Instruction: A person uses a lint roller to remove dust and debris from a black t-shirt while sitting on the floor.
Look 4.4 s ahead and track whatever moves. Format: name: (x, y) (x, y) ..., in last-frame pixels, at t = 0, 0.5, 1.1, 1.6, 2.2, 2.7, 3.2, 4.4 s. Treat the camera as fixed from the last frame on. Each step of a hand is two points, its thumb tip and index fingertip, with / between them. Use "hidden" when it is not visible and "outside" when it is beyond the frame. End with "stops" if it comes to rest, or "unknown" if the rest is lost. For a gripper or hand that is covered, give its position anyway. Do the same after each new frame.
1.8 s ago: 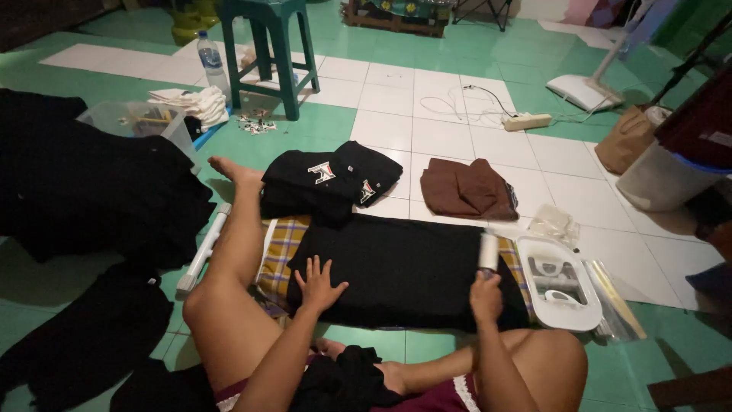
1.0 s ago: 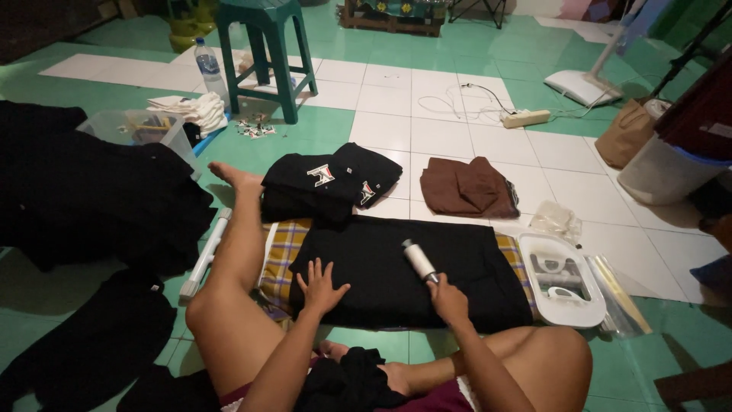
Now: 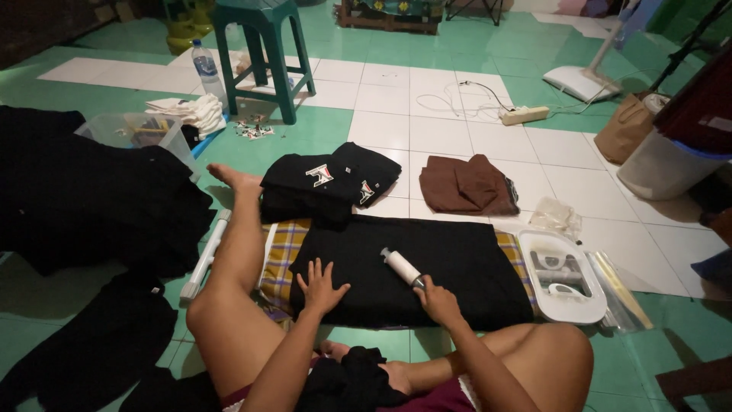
white lint roller: (404, 269) (458, 255) (426, 253) (404, 270) (451, 255) (452, 247) (418, 261) (539, 274)
plain black t-shirt: (406, 272) (406, 272) (406, 272) (406, 272) (406, 272) (406, 272) (406, 272) (421, 272)
left hand: (349, 286)/(331, 263) (349, 286)/(331, 264) (349, 286)/(331, 263) (349, 285)/(331, 263) (349, 287)/(331, 264) (349, 286)/(331, 264) (349, 285)/(331, 263) (334, 275)/(324, 271)
right hand: (413, 289)/(423, 280) (459, 274)/(469, 279) (435, 276)/(442, 272) (418, 289)/(421, 283) (453, 275)/(462, 278) (454, 269)/(461, 270) (424, 282)/(434, 281) (531, 289)/(550, 296)

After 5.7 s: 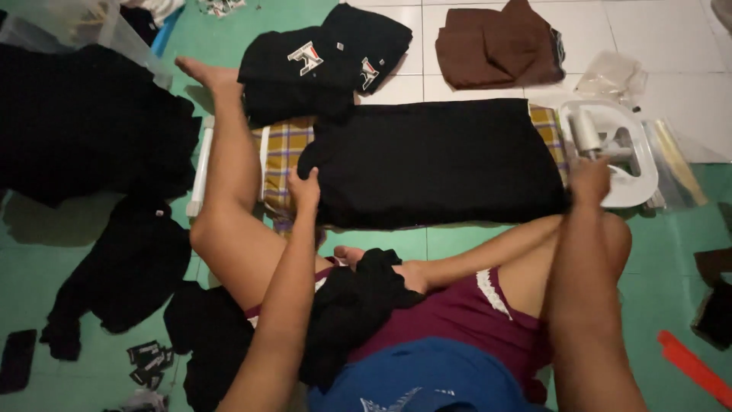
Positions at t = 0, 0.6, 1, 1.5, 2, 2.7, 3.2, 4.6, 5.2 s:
white lint roller: (587, 134) (595, 162) (585, 165) stops
plain black t-shirt: (432, 164) (431, 161) (423, 160) (420, 159) (419, 158) (420, 158) (418, 159) (416, 174) (411, 174)
left hand: (314, 167)/(299, 165) (346, 225)/(344, 185) (345, 211)/(342, 203) (344, 216)/(337, 190) (337, 180)/(340, 182) (338, 184)/(334, 168) (292, 170)/(289, 154) (237, 165)/(237, 168) (261, 70)/(263, 94)
right hand: (578, 154)/(593, 162) (595, 189)/(617, 191) (498, 211)/(503, 195) (499, 187)/(498, 185) (512, 165)/(508, 168) (535, 175)/(531, 160) (563, 172)/(560, 159) (654, 173)/(638, 153) (573, 97)/(570, 81)

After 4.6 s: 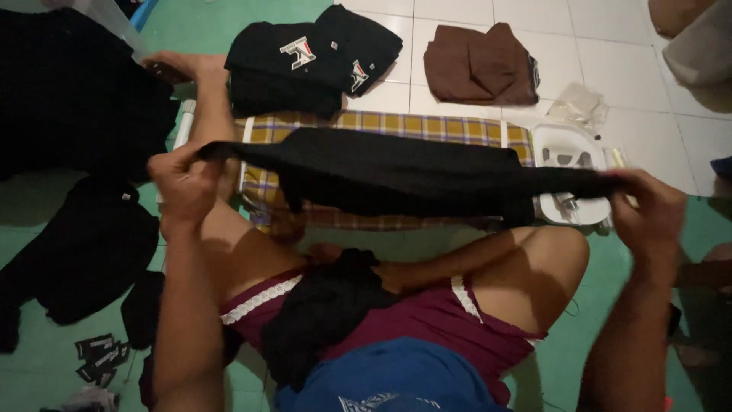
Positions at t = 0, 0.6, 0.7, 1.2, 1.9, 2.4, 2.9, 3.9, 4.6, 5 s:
plain black t-shirt: (406, 175) (394, 177) (397, 175) (392, 180) (397, 198) (410, 187) (401, 215) (400, 218) (410, 170) (401, 136)
left hand: (228, 148)/(226, 152) (253, 57)/(253, 82) (270, 71)/(273, 72) (304, 183)/(292, 178) (302, 212)/(291, 215) (232, 149)/(210, 139) (273, 166)/(267, 163) (288, 189)/(292, 177) (237, 94)/(236, 94) (272, 59)/(279, 62)
right hand: (618, 192)/(606, 173) (549, 119)/(547, 103) (533, 114)/(531, 117) (480, 203)/(494, 204) (491, 227)/(502, 222) (567, 213)/(590, 149) (541, 194)/(536, 188) (538, 205)/(545, 193) (603, 126)/(615, 124) (538, 78)/(539, 80)

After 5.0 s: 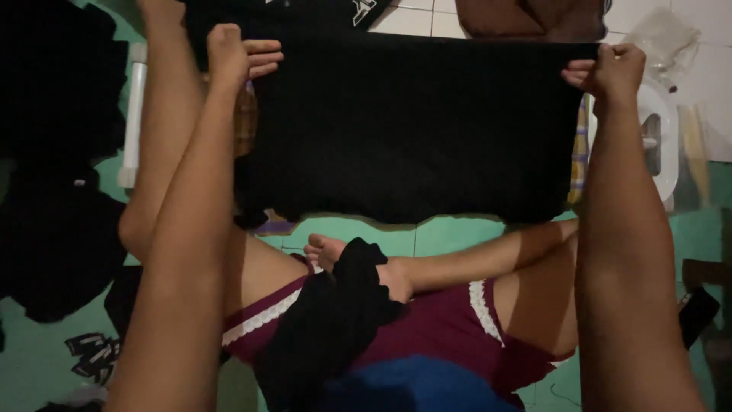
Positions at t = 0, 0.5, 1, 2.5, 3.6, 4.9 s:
plain black t-shirt: (412, 128) (399, 135) (401, 150) stops
left hand: (235, 29)/(245, 30) (275, 60)/(256, 42) (296, 102)/(268, 66) (303, 176)/(315, 172) (332, 117)/(303, 85) (409, 170)/(409, 146)
right hand: (601, 48)/(601, 51) (529, 83)/(532, 70) (518, 96)/(540, 65) (546, 166)/(555, 163) (468, 97)/(480, 63) (611, 180)/(622, 188)

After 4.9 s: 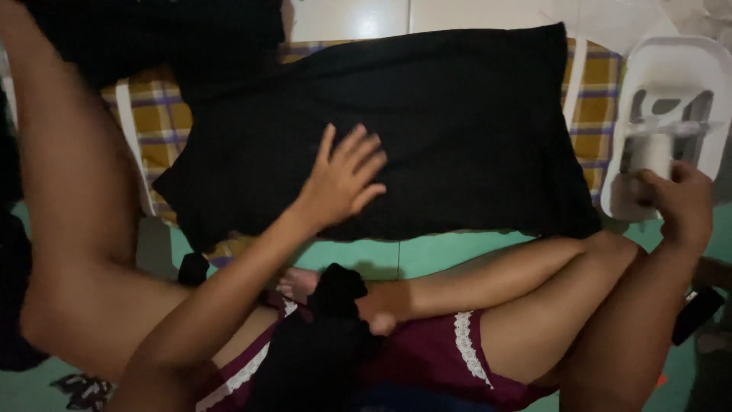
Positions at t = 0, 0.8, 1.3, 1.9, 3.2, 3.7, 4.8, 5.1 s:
white lint roller: (652, 162) (410, 158) (413, 148) (472, 121) (505, 128) (418, 170) (477, 128) (580, 131)
left hand: (384, 188)/(383, 156) (382, 208)/(348, 111) (364, 201)/(340, 126) (351, 240)/(320, 171) (370, 249)/(388, 211) (372, 252)/(390, 212) (372, 252)/(389, 213) (385, 248)/(382, 212)
right hand: (640, 172)/(652, 183) (408, 184)/(430, 155) (443, 186)/(456, 158) (487, 163)/(493, 159) (500, 174)/(493, 168) (443, 205)/(455, 189) (484, 169)/(498, 161) (560, 168)/(541, 166)

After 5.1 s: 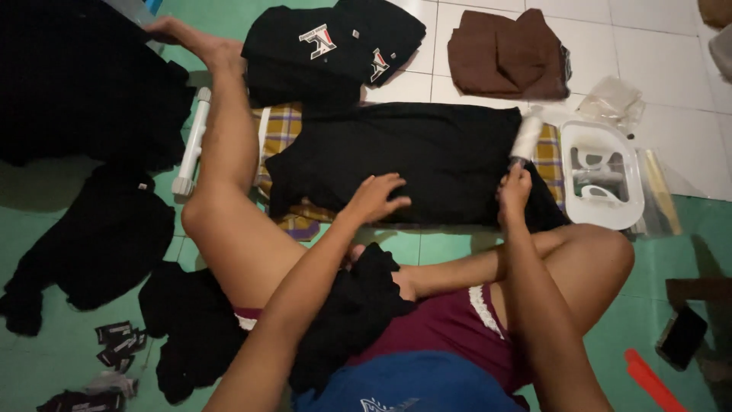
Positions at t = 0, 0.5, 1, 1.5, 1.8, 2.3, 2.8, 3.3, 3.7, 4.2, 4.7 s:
white lint roller: (525, 141) (538, 80) (482, 118) (399, 159) (458, 143) (412, 155) (470, 147) (413, 158) (435, 153) (443, 136) (434, 154)
left hand: (407, 201)/(406, 181) (293, 128)/(297, 123) (384, 198)/(360, 158) (384, 204)/(359, 162) (382, 205)/(361, 165) unknown
right hand: (519, 165)/(508, 169) (533, 133)/(507, 149) (486, 155)/(479, 157) (411, 182)/(422, 182) (455, 170)/(466, 172) (426, 184)/(432, 180) (467, 172)/(476, 176) (425, 188)/(433, 185) (440, 180)/(450, 182) (448, 169)/(453, 166) (437, 179)/(445, 184)

